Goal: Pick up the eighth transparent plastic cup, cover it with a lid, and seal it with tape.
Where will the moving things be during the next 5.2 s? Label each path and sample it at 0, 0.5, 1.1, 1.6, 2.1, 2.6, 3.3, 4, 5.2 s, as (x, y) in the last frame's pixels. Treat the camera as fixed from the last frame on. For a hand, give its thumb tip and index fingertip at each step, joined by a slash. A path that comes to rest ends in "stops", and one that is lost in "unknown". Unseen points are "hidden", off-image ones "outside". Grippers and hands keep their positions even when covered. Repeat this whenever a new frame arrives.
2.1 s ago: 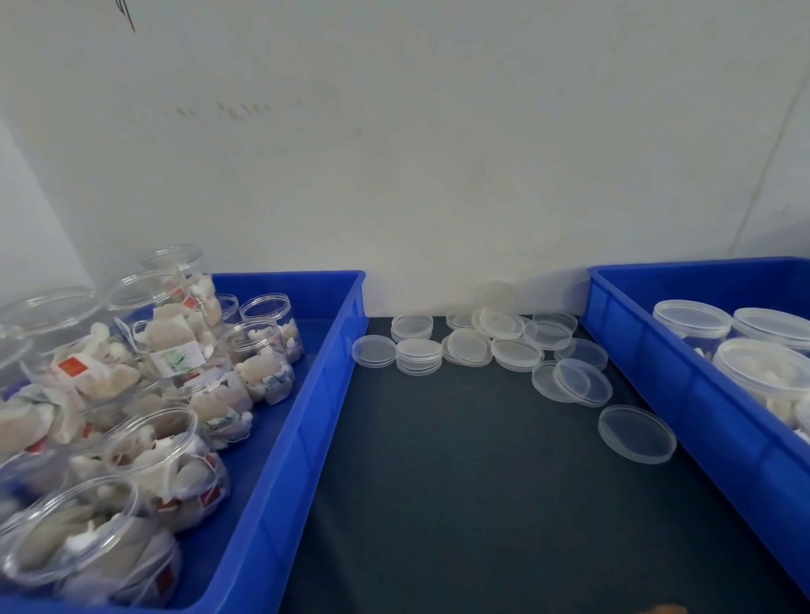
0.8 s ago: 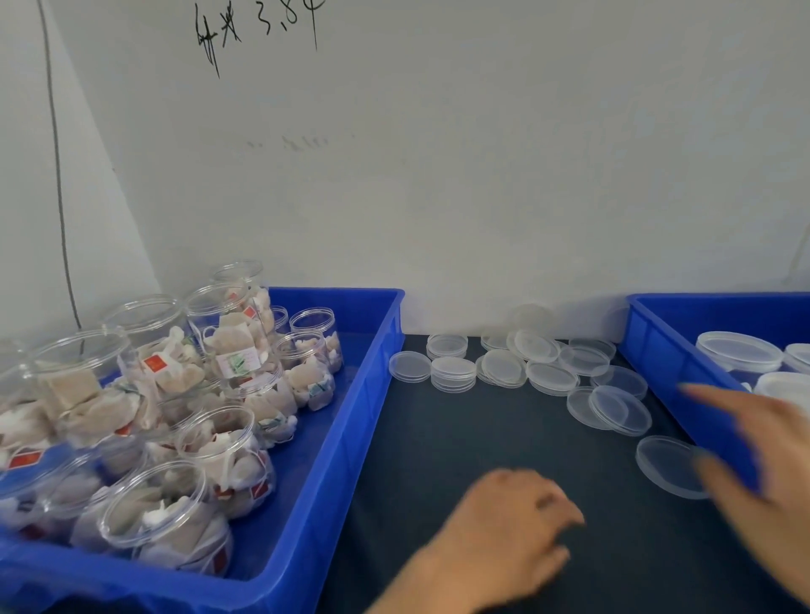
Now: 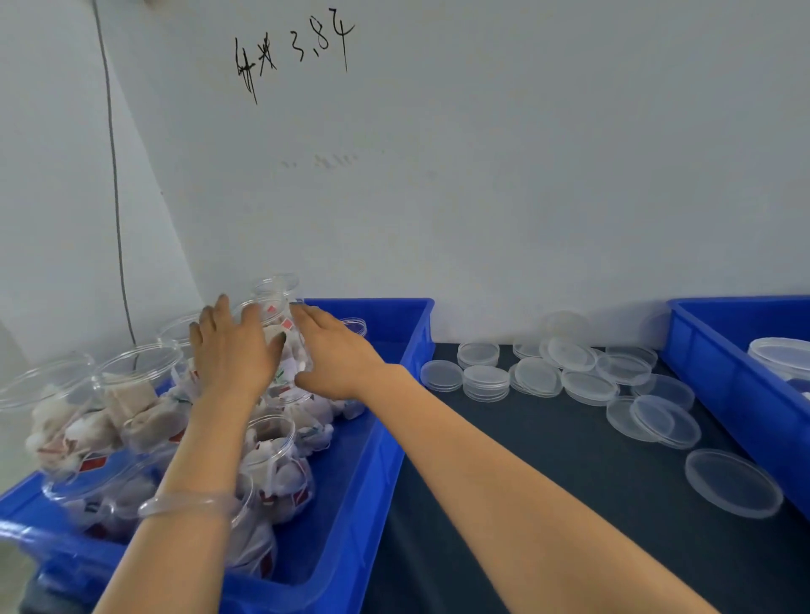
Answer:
clear plastic cup of tea bags: (275, 347) (285, 322) (539, 445) (550, 449) (549, 449) (550, 457) (545, 466) (541, 460) (551, 460)
round translucent plastic lid: (666, 422) (666, 422) (666, 422) (666, 422) (651, 414) (559, 385) (544, 423) (543, 417) (550, 419)
left hand: (279, 334)/(250, 301) (293, 326)/(292, 315) (539, 437)/(549, 419) (584, 452)/(539, 387) (589, 451)/(540, 389) (593, 460)/(537, 388) (585, 456)/(537, 404) (577, 496)/(533, 436) (590, 498)/(539, 432)
right hand: (299, 373)/(297, 302) (284, 364)/(309, 289) (511, 439)/(549, 380) (575, 489)/(582, 388) (627, 424)/(646, 385) (541, 411)/(526, 354) (520, 440)/(510, 392) (515, 431)/(507, 398) (538, 445)/(520, 390)

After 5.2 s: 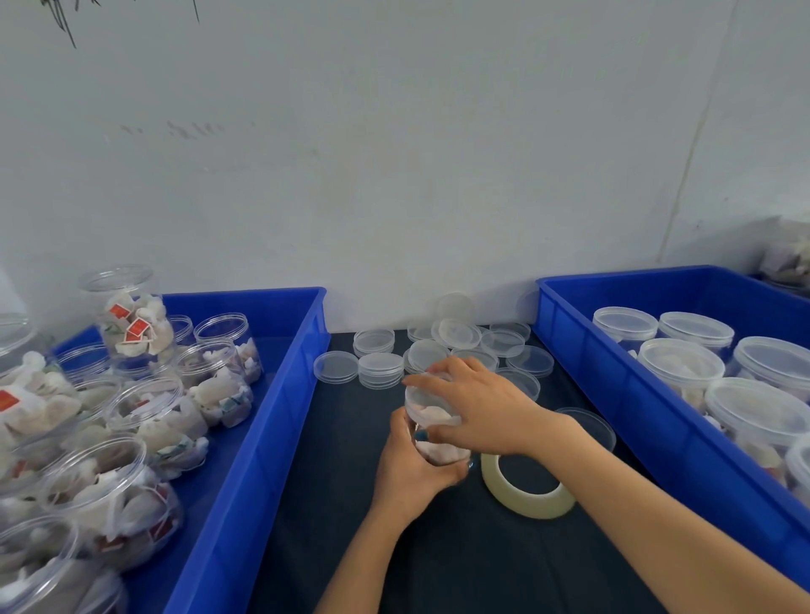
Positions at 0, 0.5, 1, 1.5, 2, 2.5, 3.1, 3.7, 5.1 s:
roll of clear yellowish tape: (529, 481) (529, 481) (529, 481) (529, 481) (529, 481) (529, 481) (529, 481) (498, 461) (496, 471)
clear plastic cup of tea bags: (439, 438) (437, 443) (438, 440) (430, 431) (426, 424) stops
left hand: (472, 468)/(427, 413) (468, 475)/(427, 418) (484, 466)/(432, 417) (465, 459)/(429, 401) (445, 452)/(401, 395) (448, 451)/(403, 394) (450, 456)/(406, 394) (460, 447)/(410, 399) (530, 515)/(517, 439)
right hand: (423, 427)/(406, 374) (420, 429)/(402, 374) (408, 410)/(425, 361) (426, 396)/(416, 368) (434, 376)/(428, 358) (438, 395)/(431, 362) (428, 407)/(426, 373) (471, 480)/(481, 440) (505, 474)/(478, 461)

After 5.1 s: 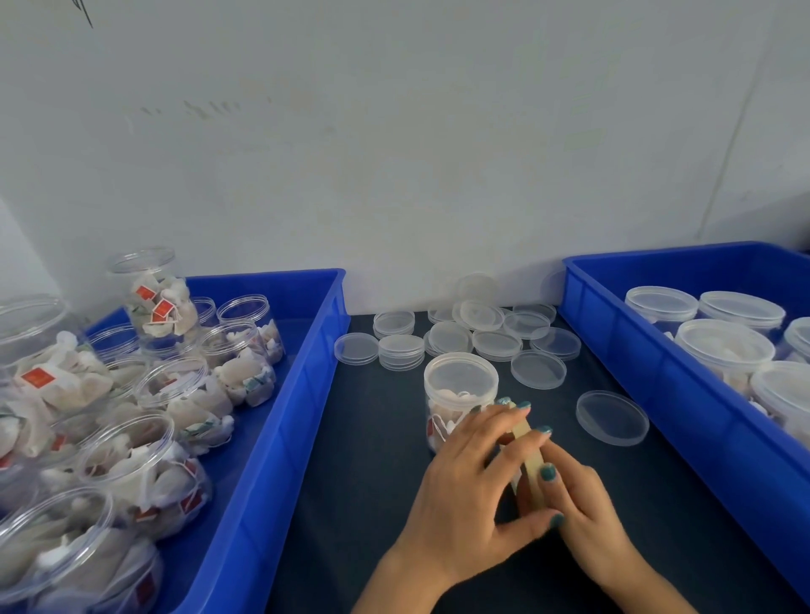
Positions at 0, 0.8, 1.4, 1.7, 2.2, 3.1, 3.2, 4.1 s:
roll of clear yellowish tape: (525, 456) (516, 482) (479, 458) (484, 474) (478, 499) (545, 416) (562, 400) (537, 360)
left hand: (558, 501)/(545, 423) (502, 444)/(506, 467) (438, 431)/(470, 431) (461, 438)/(472, 420) (493, 484)/(493, 464) (415, 415)/(416, 423) (391, 401)/(395, 412) (412, 361)/(420, 360)
right hand: (532, 459)/(503, 445) (526, 465)/(501, 505) (522, 455)/(492, 494) (513, 469)/(465, 478) (473, 520)/(446, 480) (510, 445)/(527, 445) (518, 415)/(548, 429) (497, 379)/(527, 383)

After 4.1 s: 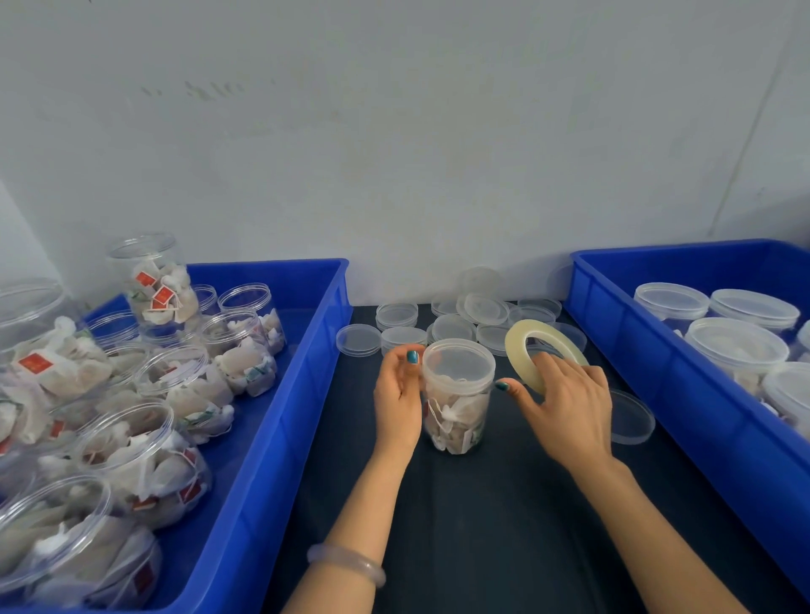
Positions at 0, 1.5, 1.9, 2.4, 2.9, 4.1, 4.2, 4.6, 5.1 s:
roll of clear yellowish tape: (544, 357) (536, 384) (521, 400) (503, 381) (523, 379) (510, 370) (515, 369) (525, 350) (524, 332)
clear plastic cup of tea bags: (456, 398) (451, 427) (458, 421) (443, 419) (442, 440) (470, 454) (469, 457) (466, 457) (460, 452)
round translucent plastic lid: (458, 362) (454, 371) (462, 369) (445, 373) (439, 376) (484, 396) (485, 395) (486, 393) (476, 384)
left hand: (416, 355)/(424, 354) (452, 393)/(448, 378) (456, 392)/(446, 366) (471, 407)/(436, 365) (443, 399)/(454, 385) (530, 420)/(463, 366) (520, 405)/(468, 365) (508, 392)/(480, 369) (498, 384)/(475, 360)
right hand: (503, 375)/(533, 379) (498, 373)/(516, 388) (497, 378)/(510, 398) (509, 375)/(502, 382) (515, 373)/(529, 398) (509, 378)/(512, 395) (517, 384)/(511, 392) (520, 388)/(522, 395) (525, 374)/(521, 377)

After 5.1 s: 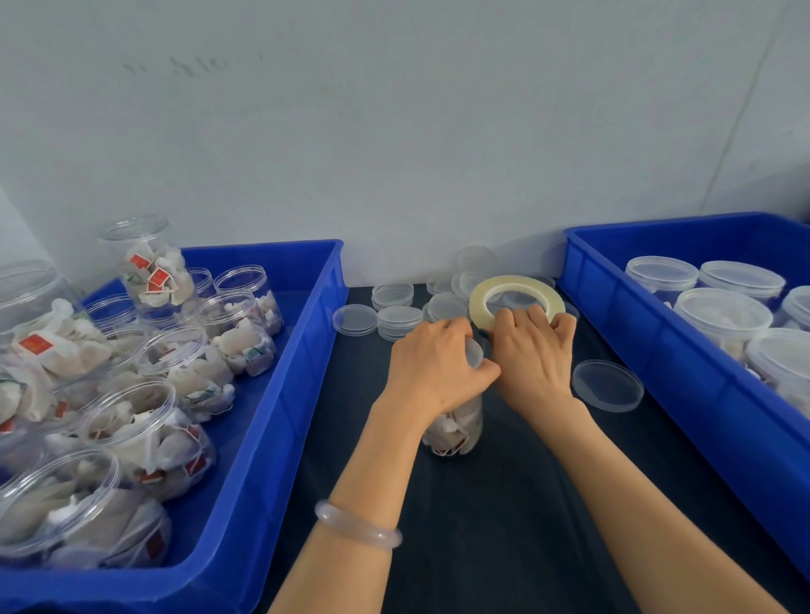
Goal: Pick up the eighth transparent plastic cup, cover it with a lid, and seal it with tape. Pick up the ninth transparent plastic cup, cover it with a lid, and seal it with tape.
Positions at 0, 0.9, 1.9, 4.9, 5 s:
roll of clear yellowish tape: (516, 305) (501, 379) (489, 386) stops
clear plastic cup of tea bags: (454, 414) (450, 426) (686, 205) hidden hidden
round translucent plastic lid: (470, 353) (460, 360) (701, 198) hidden hidden
clear plastic cup of tea bags: (81, 514) (81, 514) (81, 514) (62, 453) (118, 401)
left hand: (491, 355)/(469, 333) (481, 351)/(474, 352) (447, 405)/(466, 404) (93, 493)/(63, 449) (145, 446)/(115, 398)
right hand: (518, 346)/(514, 348) (481, 407)/(470, 399) (625, 220)/(738, 182) (135, 447)/(95, 436) (171, 408)/(130, 397)

